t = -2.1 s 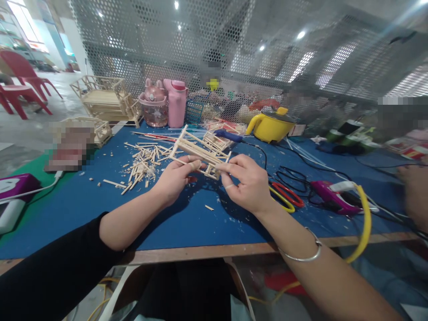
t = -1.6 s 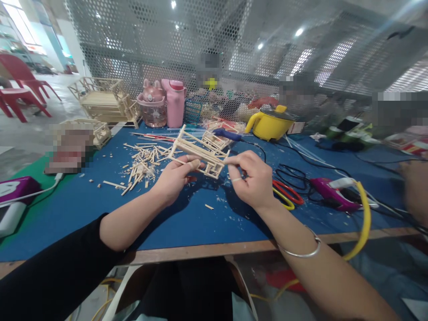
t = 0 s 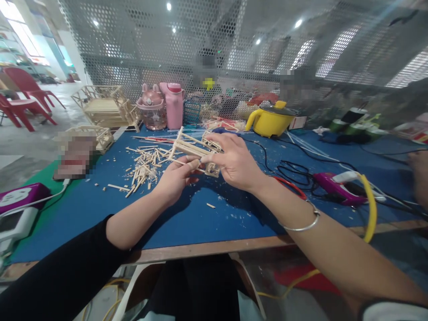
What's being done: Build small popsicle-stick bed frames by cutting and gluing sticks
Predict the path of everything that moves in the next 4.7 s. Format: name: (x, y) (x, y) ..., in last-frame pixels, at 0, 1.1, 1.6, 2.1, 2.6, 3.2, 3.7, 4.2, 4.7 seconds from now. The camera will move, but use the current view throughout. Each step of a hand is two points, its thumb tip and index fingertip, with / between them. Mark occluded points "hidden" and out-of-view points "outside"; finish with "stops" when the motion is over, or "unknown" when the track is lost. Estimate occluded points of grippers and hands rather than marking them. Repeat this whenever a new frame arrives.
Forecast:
blue hot glue gun: (224, 131) (224, 131) (224, 131) (221, 131) (265, 130) (255, 165) (255, 166) (260, 166) (256, 167)
right hand: (212, 160)/(202, 162) (230, 164)/(214, 167) (245, 136)/(239, 128) (220, 138)/(220, 130) (263, 143)/(256, 147) (255, 180)/(245, 171) (255, 180)/(245, 167) (260, 180)/(248, 173) (256, 181)/(247, 171)

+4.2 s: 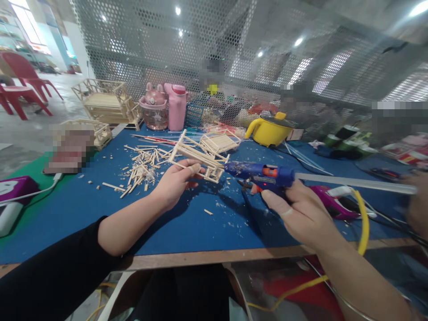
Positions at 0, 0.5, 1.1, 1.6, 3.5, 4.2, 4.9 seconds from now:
small wooden stick bed frame: (199, 157) (199, 157) (199, 157) (199, 158) (196, 158) (187, 155) (206, 169)
blue hot glue gun: (263, 176) (258, 176) (257, 178) (262, 180) hidden (217, 133) (219, 136)
left hand: (204, 164)/(201, 166) (203, 165)/(202, 166) (203, 165)/(202, 166) (202, 165)/(202, 166) (203, 161)/(203, 162) (192, 151)/(187, 161) (217, 162)/(210, 160)

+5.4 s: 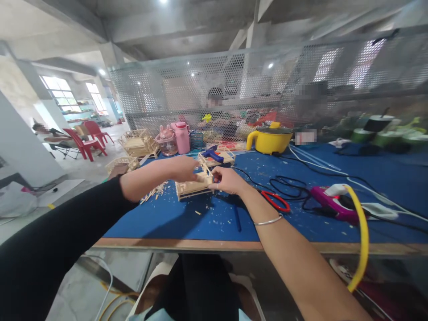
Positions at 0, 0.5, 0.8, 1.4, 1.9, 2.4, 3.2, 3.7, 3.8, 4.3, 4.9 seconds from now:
left hand: (200, 179)/(197, 172) (179, 197)/(176, 188) (177, 193)/(174, 187) (177, 196)/(174, 188) (175, 195)/(174, 189) (171, 195)/(172, 184) (149, 164)/(151, 173) (155, 174)/(159, 174) (151, 171)/(157, 167) (160, 175)/(165, 176) (170, 198)/(173, 197)
right hand: (211, 187)/(213, 180) (210, 185)/(205, 178) (206, 187)/(203, 180) (204, 180)/(207, 184) (193, 184)/(193, 184) (205, 177)/(205, 179) (205, 173)/(203, 173) (209, 167)/(208, 170) (210, 165)/(210, 167) (216, 161)/(214, 161) (217, 161)/(215, 160)

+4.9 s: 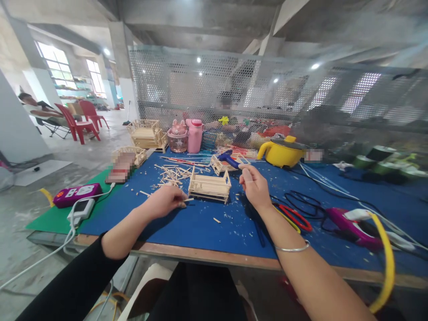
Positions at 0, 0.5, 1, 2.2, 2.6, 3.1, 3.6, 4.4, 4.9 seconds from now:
short wooden stick: (188, 201) hidden hidden hidden hidden (216, 194) (215, 188) (208, 188) (222, 194)
left hand: (185, 201)/(187, 200) (159, 170)/(162, 176) (169, 184)/(172, 176) (157, 201)/(158, 196) (155, 181)/(158, 178) (216, 181)/(208, 204) (217, 188)/(218, 190) (203, 177)/(203, 167) (181, 151)/(178, 146)
right hand: (244, 170)/(238, 167) (227, 193)/(225, 174) (224, 191)/(222, 173) (227, 190)/(225, 195) (218, 201)/(218, 206) (221, 192)/(235, 198) (220, 187)/(220, 190) (203, 188)/(208, 202) (223, 199)/(224, 200)

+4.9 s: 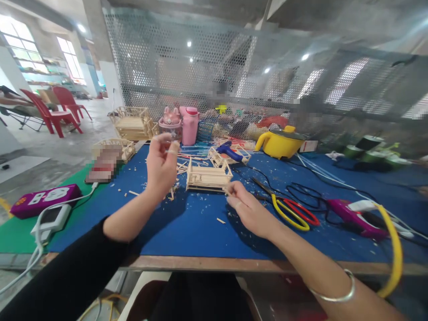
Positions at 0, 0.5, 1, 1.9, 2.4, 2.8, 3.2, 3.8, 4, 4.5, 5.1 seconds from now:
short wooden stick: (226, 192) (211, 189) (206, 187) hidden hidden hidden (211, 187) (210, 187) (205, 187) (207, 187) hidden
left hand: (177, 142)/(173, 136) (192, 159)/(196, 161) (193, 165)/(199, 161) (192, 169)/(196, 159) (194, 170)/(198, 159) (176, 147)/(177, 161) (195, 187)/(185, 180) (189, 186)/(185, 182) stops
right hand: (228, 197)/(229, 198) (209, 193)/(209, 199) (206, 188)/(209, 193) (227, 172)/(227, 175) (225, 175)/(225, 178) (222, 179)/(219, 180) (212, 188)/(213, 193) (208, 191)/(209, 194) (205, 190)/(207, 195) (205, 190)/(209, 193) (203, 187)/(205, 194)

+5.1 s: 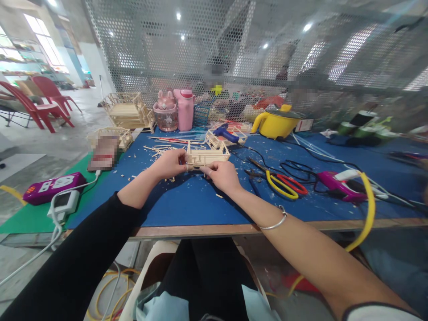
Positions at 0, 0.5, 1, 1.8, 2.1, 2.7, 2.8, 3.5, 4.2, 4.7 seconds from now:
short wooden stick: hidden hidden hidden (248, 169) (254, 181) (206, 170) (207, 168) (207, 167) hidden hidden
left hand: (190, 168)/(186, 164) (190, 168)/(186, 164) (191, 168)/(187, 164) (181, 146)/(183, 149) (185, 149)/(186, 148) (184, 142)/(185, 136) (197, 140)/(199, 137) (206, 149)/(211, 145) (208, 155)/(212, 144) (205, 148)/(211, 143)
right hand: (202, 168)/(205, 174) (202, 165)/(205, 171) (203, 164)/(205, 170) (244, 168)/(243, 176) (251, 182)/(253, 191) (204, 166)/(208, 174) (206, 165)/(209, 173) (205, 164)/(209, 170) (210, 164)/(209, 168) (208, 162)/(205, 164)

